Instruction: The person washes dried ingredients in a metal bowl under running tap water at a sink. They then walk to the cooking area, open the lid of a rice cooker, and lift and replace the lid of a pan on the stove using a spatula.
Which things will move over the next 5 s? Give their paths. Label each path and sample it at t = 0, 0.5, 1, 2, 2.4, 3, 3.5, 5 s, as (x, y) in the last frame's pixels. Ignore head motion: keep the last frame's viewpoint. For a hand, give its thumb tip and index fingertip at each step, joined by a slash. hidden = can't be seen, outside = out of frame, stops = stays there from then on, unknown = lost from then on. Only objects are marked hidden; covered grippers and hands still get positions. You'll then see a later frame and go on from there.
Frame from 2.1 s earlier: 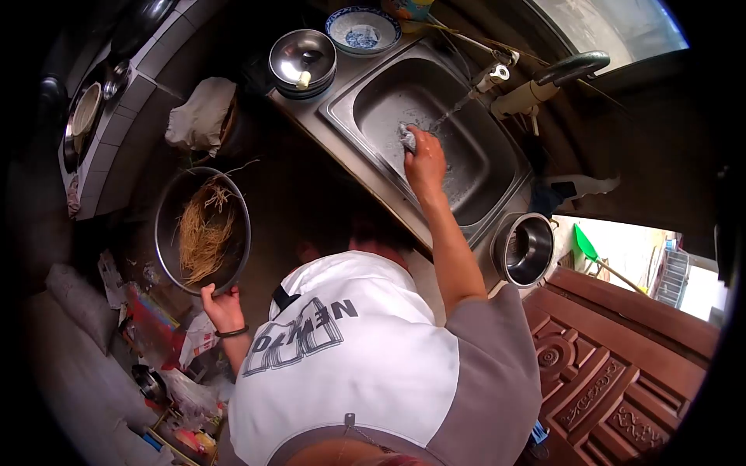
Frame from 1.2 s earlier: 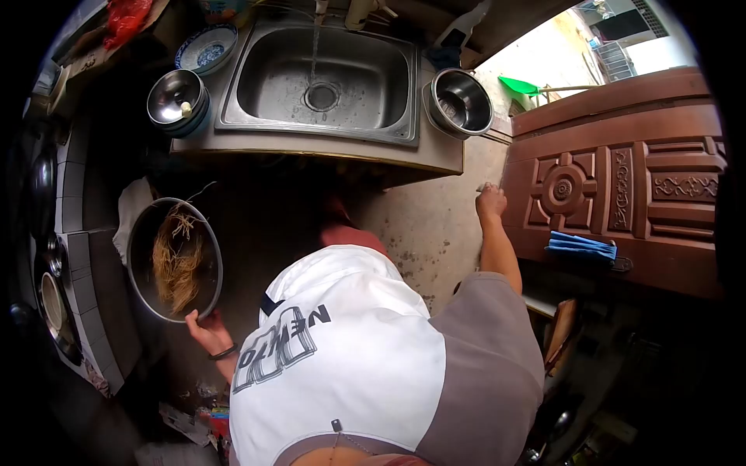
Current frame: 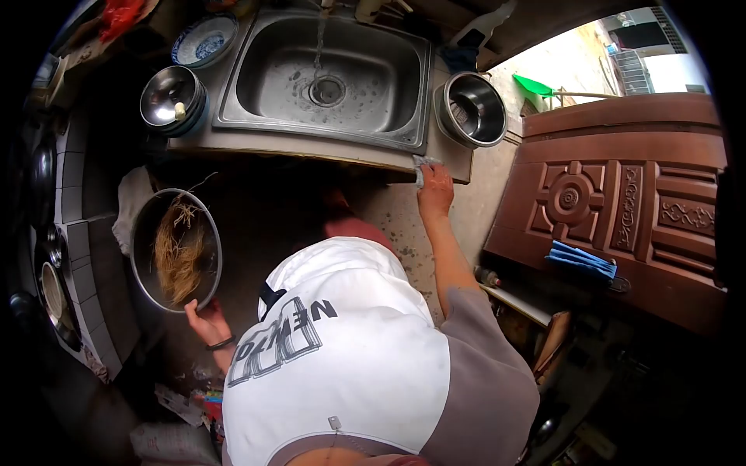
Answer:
large metal bowl: (176, 250) (181, 248) (187, 253) (181, 258) (180, 256) (177, 250) (177, 255) (196, 232)
bunch of dried straw-like roots: (179, 250) (184, 246) (189, 253) (182, 256) (181, 252) (178, 248) (178, 252) (195, 228)
small gray dishcloth: (422, 169) (413, 123) (374, 122) (308, 76) (293, 50) (316, 55) (322, 42) (361, 74)
left hand: (190, 300)/(193, 289) (195, 299)/(197, 293) (206, 303)/(208, 297) (210, 305)/(210, 297) (210, 305)/(209, 298) (203, 297)/(205, 292) (202, 302)/(204, 295) (216, 292)/(216, 284)
right hand: (428, 184)/(425, 168) (429, 129)/(421, 114) (379, 121)/(379, 114) (310, 65)/(309, 69) (298, 33)/(289, 42) (316, 43)/(313, 45) (308, 31)/(317, 42) (364, 60)/(374, 48)

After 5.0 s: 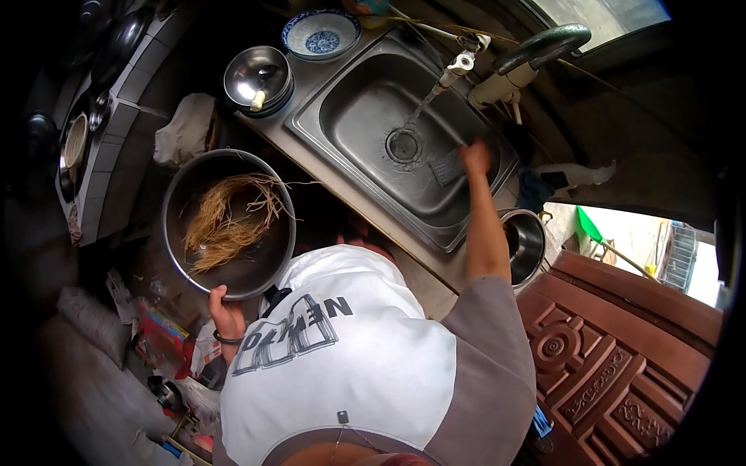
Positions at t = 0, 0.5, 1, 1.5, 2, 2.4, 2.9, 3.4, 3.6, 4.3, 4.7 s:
large metal bowl: (228, 225) (263, 218) (393, 134) (405, 136) (401, 140) stops
bunch of dried straw-like roots: (230, 221) (263, 214) (390, 132) (405, 139) (395, 137) (387, 136) (394, 151) (393, 150) (395, 152) (392, 144) (392, 141)
left hand: (220, 285)/(223, 279) (239, 283)/(245, 277) (358, 149)/(358, 156) (374, 135)/(371, 141) (371, 133)/(356, 136) (371, 132)/(357, 133) (371, 132)/(357, 132) stops
right hand: (459, 147)/(474, 140) (431, 123)/(441, 114) (435, 76)/(447, 60) (459, 69)/(462, 57) (407, 148)/(420, 135) (388, 148)/(398, 125) (413, 161)/(430, 146) (404, 172)/(428, 165) (420, 175)/(428, 168) (409, 161)/(413, 159) (416, 158)/(424, 162)

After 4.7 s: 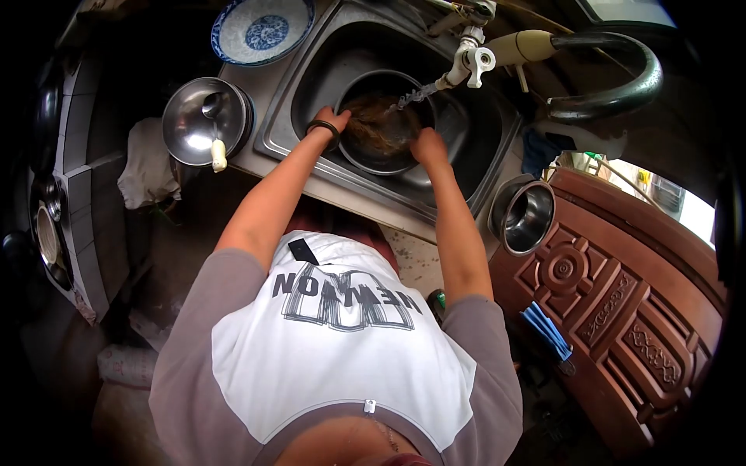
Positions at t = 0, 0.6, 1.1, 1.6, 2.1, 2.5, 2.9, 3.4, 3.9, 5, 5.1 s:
left hand: (350, 111)/(334, 111) (348, 111)/(334, 112) (348, 110)/(331, 110) (348, 110)/(333, 110) (349, 112)/(331, 112) (349, 113)/(331, 114) (349, 114)/(330, 114) (346, 115)/(329, 118) (346, 119)/(329, 118) (341, 125)/(329, 121) (342, 125)/(329, 120)
right hand: (411, 140)/(419, 141) (388, 152)/(394, 154) (478, 99)/(499, 84) (462, 75)/(465, 57) (471, 74)/(488, 44) (470, 74)/(488, 45) (461, 99)/(505, 65) (527, 258)/(541, 254) (512, 244)/(523, 236) (496, 237)/(504, 227) (496, 237)/(504, 226)

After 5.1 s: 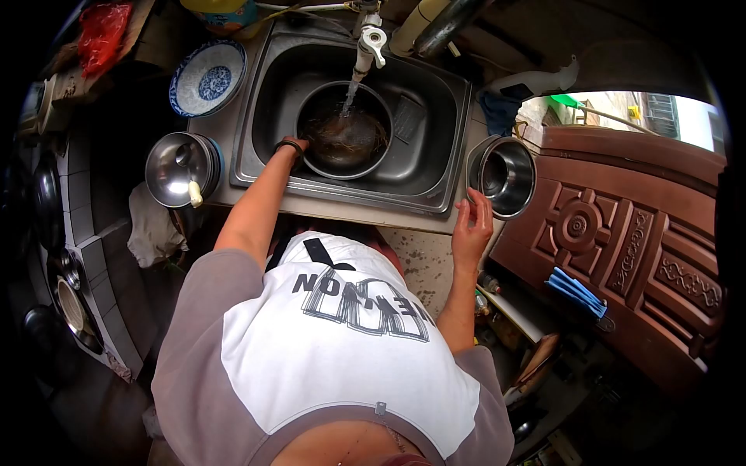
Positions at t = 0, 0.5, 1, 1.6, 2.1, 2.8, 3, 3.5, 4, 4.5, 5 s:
large metal bowl: (345, 129) (344, 129) (345, 126) (357, 128) (340, 137) (333, 150) (335, 154) (352, 179) (354, 221) (331, 258) (344, 246)
bunch of dried straw-like roots: (344, 135) (343, 136) (346, 134) (357, 134) (338, 139) (323, 153) (328, 159) (343, 184) (343, 231) (320, 271) (326, 263)
left hand: (307, 144)/(296, 143) (307, 146)/(298, 143) (308, 136)/(305, 134) (316, 143)/(316, 145) (300, 171)/(301, 173) (299, 192)/(298, 194) (302, 198)/(301, 200) (320, 224)/(321, 223) (332, 269)/(331, 262) (315, 298)/(313, 285) (319, 285)/(317, 274)
right hand: (466, 202)/(471, 188) (468, 202)/(470, 192) (471, 203)/(473, 192) (480, 187)/(482, 176) (455, 135)/(456, 116) (383, 71)/(361, 43) (377, 72)/(366, 44) (391, 137)/(395, 114) (382, 233)/(379, 218) (313, 260)/(302, 245) (326, 248)/(321, 232)

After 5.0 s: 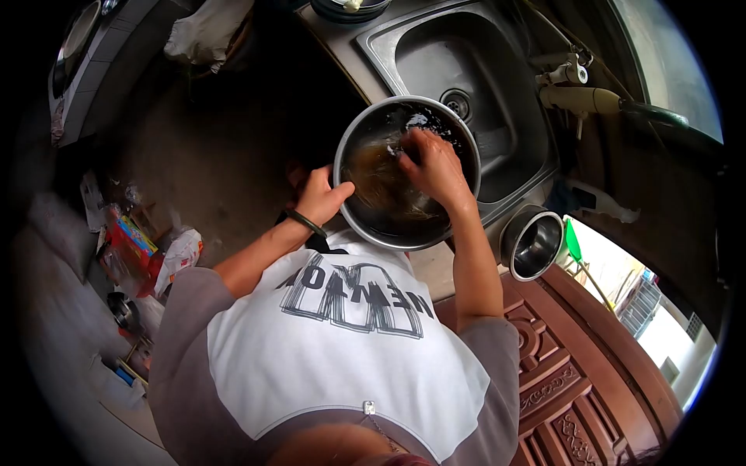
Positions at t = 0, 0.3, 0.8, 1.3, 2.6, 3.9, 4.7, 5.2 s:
large metal bowl: (407, 172) (441, 171) (482, 156) (491, 126) (479, 117) (459, 115) (480, 135) (483, 139)
bunch of dried straw-like roots: (385, 169) (419, 167) (467, 158) (473, 124) (469, 115) (457, 115) (479, 135) (482, 140)
left hand: (349, 185)/(352, 175) (390, 178)/(395, 169) (435, 151)/(439, 141) (448, 112)/(455, 105) (434, 105)/(439, 97) (409, 107)/(414, 103) (435, 116)/(435, 118) (440, 119)/(441, 122)
right hand: (401, 156)/(408, 141) (434, 162)/(441, 144) (477, 152)/(482, 135) (490, 115)/(487, 106) (493, 93)/(485, 93) (524, 125)/(530, 125) (532, 139)/(533, 137) (537, 146)/(538, 146)

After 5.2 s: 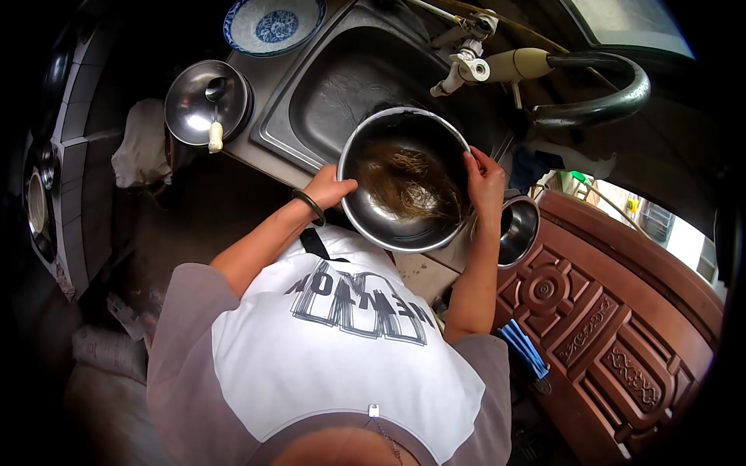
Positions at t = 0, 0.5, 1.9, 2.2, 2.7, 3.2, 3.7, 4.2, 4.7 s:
large metal bowl: (406, 179) (409, 177) (409, 178) (403, 174) (389, 159) (371, 135) (376, 133) (386, 133) (388, 136)
bunch of dried straw-like roots: (404, 181) (410, 177) (414, 177) (408, 174) (388, 155) (367, 131) (373, 131) (386, 128) (365, 131)
left hand: (354, 185)/(358, 185) (358, 182)/(363, 177) (355, 181)/(360, 177) (350, 179)/(357, 174) (334, 171)/(341, 159) (320, 157)/(323, 148) (327, 154)/(328, 147) (334, 151)/(336, 144) (338, 156)/(341, 148)
right hand: (467, 154)/(471, 149) (472, 152)/(477, 149) (473, 153)/(478, 150) (467, 149)/(472, 144) (451, 136)/(456, 128) (462, 89)/(489, 71) (444, 73)/(463, 73) (477, 99)/(505, 79) (360, 133)/(381, 114)

